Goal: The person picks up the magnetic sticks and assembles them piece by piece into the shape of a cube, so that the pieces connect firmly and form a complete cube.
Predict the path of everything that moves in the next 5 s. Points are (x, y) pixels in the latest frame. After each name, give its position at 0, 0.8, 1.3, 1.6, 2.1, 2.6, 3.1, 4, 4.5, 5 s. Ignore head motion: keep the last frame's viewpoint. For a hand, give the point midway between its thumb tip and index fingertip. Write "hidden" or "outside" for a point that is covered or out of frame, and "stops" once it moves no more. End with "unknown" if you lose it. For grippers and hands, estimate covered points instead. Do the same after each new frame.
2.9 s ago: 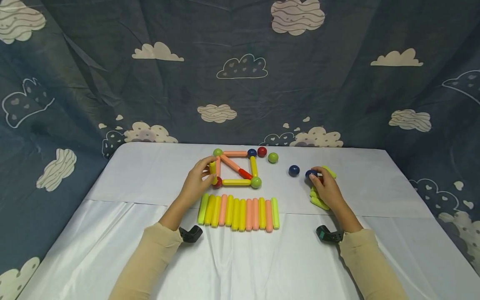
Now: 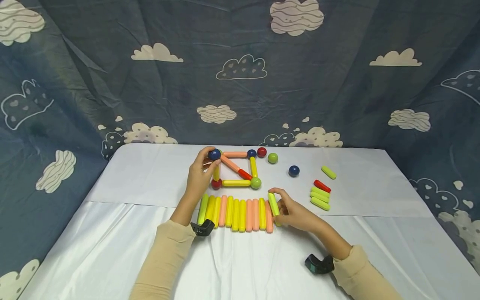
long lime green magnetic stick: (274, 206) (237, 159) (239, 156) stops
blue magnetic ball: (294, 171) (294, 171) (294, 171) (294, 171) (294, 171) (295, 169) (268, 155) (261, 155) stops
long pink magnetic stick: (269, 217) (269, 217) (269, 217) (269, 217) (269, 217) (269, 217) (269, 217) (269, 217) (269, 218) (267, 198)
left hand: (224, 154) (226, 156) (228, 154) (236, 156) stops
right hand: (276, 202) (244, 161) (247, 156) (248, 156) (285, 159) (296, 166) (273, 155) (274, 189) (272, 212) (271, 187)

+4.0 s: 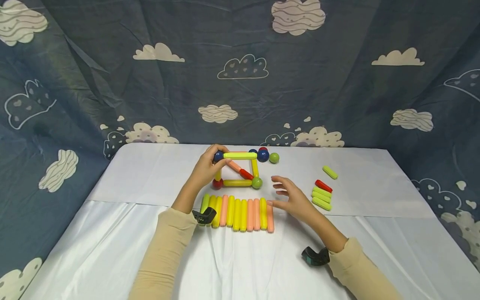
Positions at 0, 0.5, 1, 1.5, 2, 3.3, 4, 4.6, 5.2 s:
long pink magnetic stick: (270, 217) (270, 217) (268, 198) (262, 171) (258, 170) stops
long lime green magnetic stick: (205, 203) (205, 203) (205, 203) (205, 203) (205, 203) (199, 213) (207, 190) (225, 178) (235, 176)
short lime green magnetic stick: (321, 203) (321, 203) (321, 203) (321, 203) (321, 203) (319, 205) (275, 189) (248, 180) (251, 180)
left hand: (236, 156) (236, 156) (236, 156) (235, 156) (234, 154) (216, 204) (214, 182) (231, 175) (240, 173)
right hand: (275, 189) (273, 212) (272, 187) (266, 168) (263, 168) (321, 203) (277, 188) (252, 180) (249, 178)

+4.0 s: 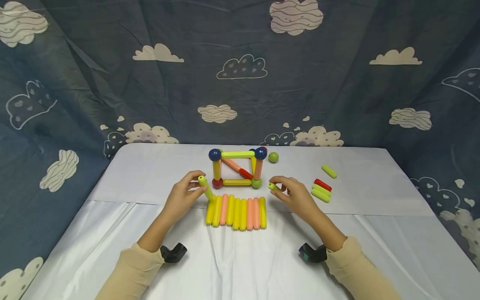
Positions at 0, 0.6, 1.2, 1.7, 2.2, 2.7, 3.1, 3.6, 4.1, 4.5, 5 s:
long yellow magnetic stick: (217, 170) (217, 170) (217, 170) (217, 167) (217, 169) (217, 169) (217, 168) (217, 163) (222, 154) stops
blue magnetic ball: (215, 154) (215, 154) (215, 154) (216, 155) (215, 155) (216, 156) (216, 156) (214, 149) (223, 134) (229, 132) (221, 133)
long lime green magnetic stick: (238, 154) (238, 154) (238, 154) (238, 154) (238, 154) (238, 154) (238, 154) (236, 153) (236, 145) stops
blue magnetic ball: (260, 153) (260, 153) (260, 153) (260, 153) (260, 153) (260, 153) (259, 151) (258, 156) (249, 158) stops
long pink magnetic stick: (258, 169) (258, 169) (258, 169) (258, 169) (258, 169) (258, 168) (258, 168) (256, 171) (248, 174) stops
long lime green magnetic stick: (206, 188) (224, 177) (235, 174) (233, 171) (233, 168) (233, 167) (233, 167) (233, 164) (232, 156) stops
short lime green magnetic stick: (275, 187) (247, 179) (250, 179) hidden hidden hidden (249, 177) (247, 177) (241, 174) stops
left hand: (214, 181) (230, 175) (240, 172) (232, 157) (231, 157) (231, 157) (230, 155) (227, 149) (230, 137) (233, 132) (228, 130)
right hand: (277, 187) (252, 180) (248, 177) (246, 175) (246, 173) (253, 167) (264, 154) (262, 159) (255, 160) stops

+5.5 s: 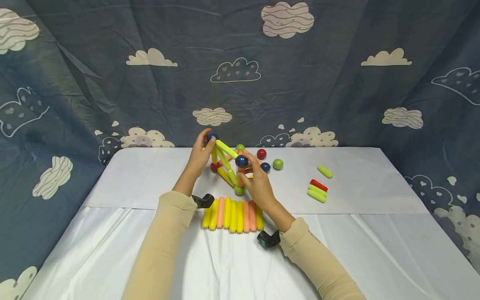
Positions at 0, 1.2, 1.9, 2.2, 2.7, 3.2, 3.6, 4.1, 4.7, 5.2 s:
magnetic stick-and-ball frame: (236, 167) (243, 168) stops
blue magnetic ball: (212, 137) (217, 134) (228, 128) stops
blue magnetic ball: (241, 161) (235, 162) (227, 158) stops
long pink magnetic stick: (241, 178) (235, 178) (228, 173) stops
long lime green magnetic stick: (223, 158) (220, 148) hidden hidden hidden hidden hidden hidden hidden hidden
long yellow magnetic stick: (259, 217) (259, 217) (259, 217) (259, 217) (259, 217) (259, 212) (252, 187) (247, 162) (248, 159) (249, 157)
left hand: (220, 134) (245, 158) (238, 156) (236, 157) (236, 157) (235, 157) (235, 157) (236, 157) (247, 158) (246, 159)
right hand: (247, 163) (271, 173) (270, 183) (270, 184) (268, 197) (263, 209) (258, 185) (256, 163) (258, 160) (281, 162)

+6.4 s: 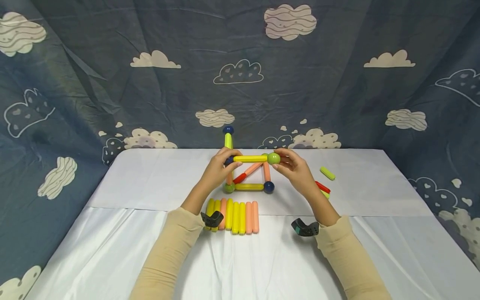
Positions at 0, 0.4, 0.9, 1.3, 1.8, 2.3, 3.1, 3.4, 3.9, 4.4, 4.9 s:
long pink magnetic stick: (255, 217) (255, 217) (255, 217) (260, 206) (276, 175) (272, 174) stops
long yellow magnetic stick: (210, 208) (210, 208) (210, 208) (210, 208) (210, 208) (210, 208) (210, 208) (210, 208) (209, 215) (204, 196) (224, 185)
short lime green magnetic stick: (319, 198) (319, 198) (319, 198) (319, 198) (319, 198) (319, 198) hidden hidden (316, 198) (296, 192) (262, 184)
left hand: (249, 160) (249, 160) (249, 160) (248, 160) (249, 160) (250, 160) (232, 161) (223, 189) (221, 206) (214, 187) (228, 182)
right hand: (281, 159) (282, 179) (258, 210) (265, 197) (280, 173) (277, 171) (296, 171) (314, 187) (319, 196) (296, 191) (266, 185)

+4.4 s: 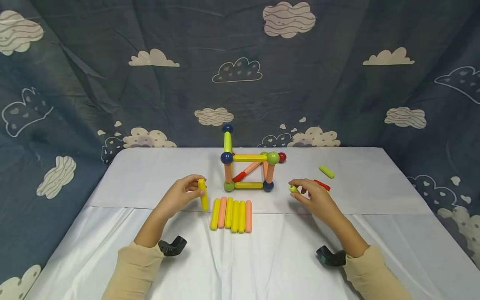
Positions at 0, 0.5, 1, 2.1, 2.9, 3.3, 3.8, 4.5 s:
long yellow magnetic stick: (203, 194) (222, 183) (247, 179) (245, 184) (246, 175) (246, 170) stops
short lime green magnetic stick: (295, 191) (262, 182) (263, 183) (260, 182) hidden hidden hidden (259, 180)
left hand: (214, 186) (227, 181) (250, 178) (258, 181) (242, 163) (240, 159) stops
right hand: (295, 189) (265, 184) (263, 183) (261, 183) (257, 178) (256, 176) (264, 172) (275, 161)

